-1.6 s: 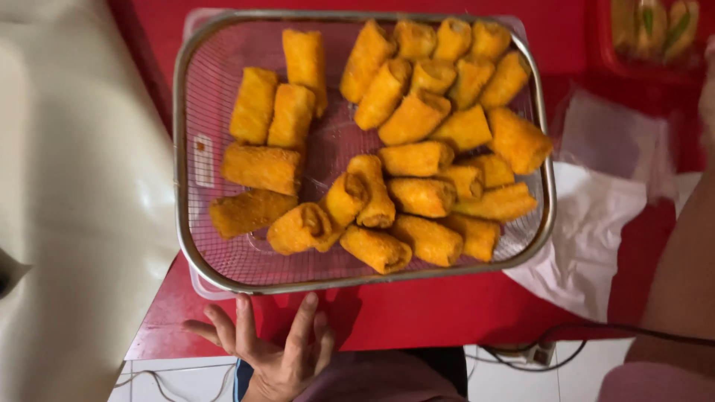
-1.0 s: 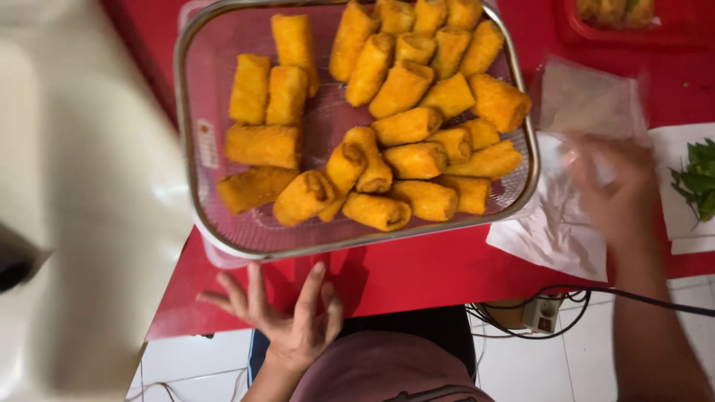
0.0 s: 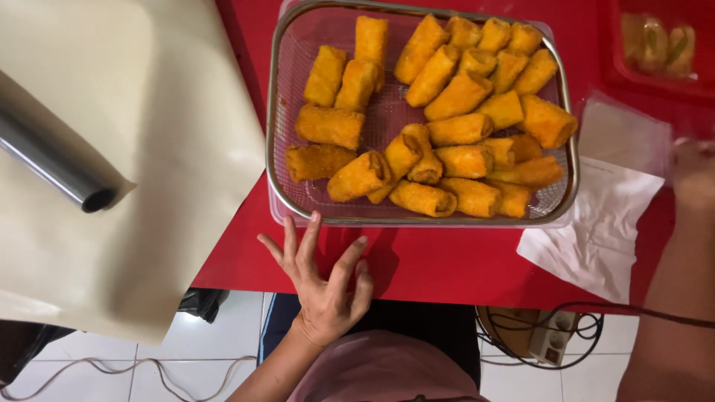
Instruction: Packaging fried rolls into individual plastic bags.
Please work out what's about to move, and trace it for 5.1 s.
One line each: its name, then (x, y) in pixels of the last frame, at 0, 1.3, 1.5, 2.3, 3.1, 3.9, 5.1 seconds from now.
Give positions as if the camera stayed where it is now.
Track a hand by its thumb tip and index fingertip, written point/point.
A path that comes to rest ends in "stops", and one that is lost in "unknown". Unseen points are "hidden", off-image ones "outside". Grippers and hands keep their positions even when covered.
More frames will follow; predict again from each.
clear plastic bag: (628, 134) (441, 206) (420, 217) (418, 234) (433, 249) (432, 260) (548, 174)
left hand: (361, 264)/(366, 238) (411, 190)/(426, 162) (411, 195)/(419, 187) (411, 195)/(410, 194) (428, 202)/(449, 188) (431, 262)/(450, 194) unknown
right hand: (688, 140)/(686, 148) (483, 174)/(492, 148) (465, 194)/(471, 145) (507, 252)/(487, 167) (492, 220)/(489, 192) (490, 241)/(453, 208) (520, 195)/(499, 168)

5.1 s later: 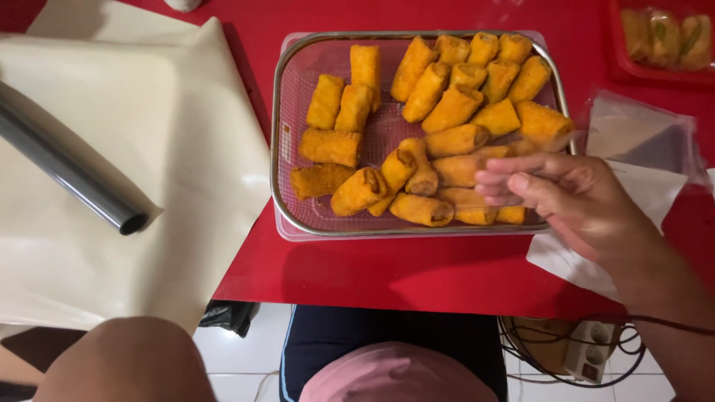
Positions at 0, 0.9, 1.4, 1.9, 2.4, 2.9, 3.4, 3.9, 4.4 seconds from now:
clear plastic bag: (516, 170) (533, 134) (512, 147) (502, 149) (498, 176) (485, 201) (443, 179) (405, 129) (405, 120)
thick golden fried roll: (544, 124) (544, 124) (544, 124) (544, 124) (544, 124) (544, 124) (544, 124) (544, 124) (564, 92)
left hand: outside/(475, 244) (379, 43)/(350, 5) unknown
right hand: (519, 191)/(494, 167) (566, 152)/(544, 127) (551, 165)/(524, 147) (538, 177)/(509, 156) (508, 227)/(464, 173) (490, 264)/(453, 209) (548, 212)/(530, 184) (565, 106)/(592, 71) (558, 93)/(586, 60)

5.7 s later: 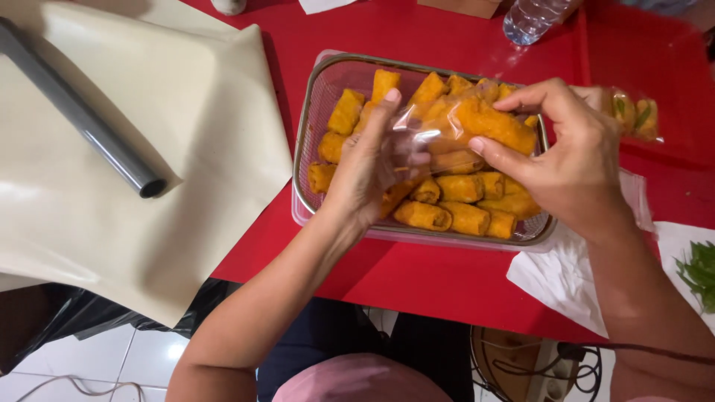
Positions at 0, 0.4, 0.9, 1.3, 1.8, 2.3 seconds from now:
clear plastic bag: (438, 132) (427, 146) (423, 152) (426, 151) (433, 144) (439, 157)
thick golden fried roll: (496, 127) (474, 140) (478, 143) (473, 144) (443, 136) (433, 165)
left hand: (390, 100)/(416, 118) (403, 134)/(419, 138) (419, 161)/(430, 152) (429, 184)/(443, 167) (387, 152)/(425, 147) (406, 160)/(430, 138)
right hand: (481, 143)/(506, 108) (466, 152)/(498, 118) (480, 153)/(504, 118) (475, 150)/(507, 125) (483, 122)/(483, 120) (481, 164)/(475, 133)

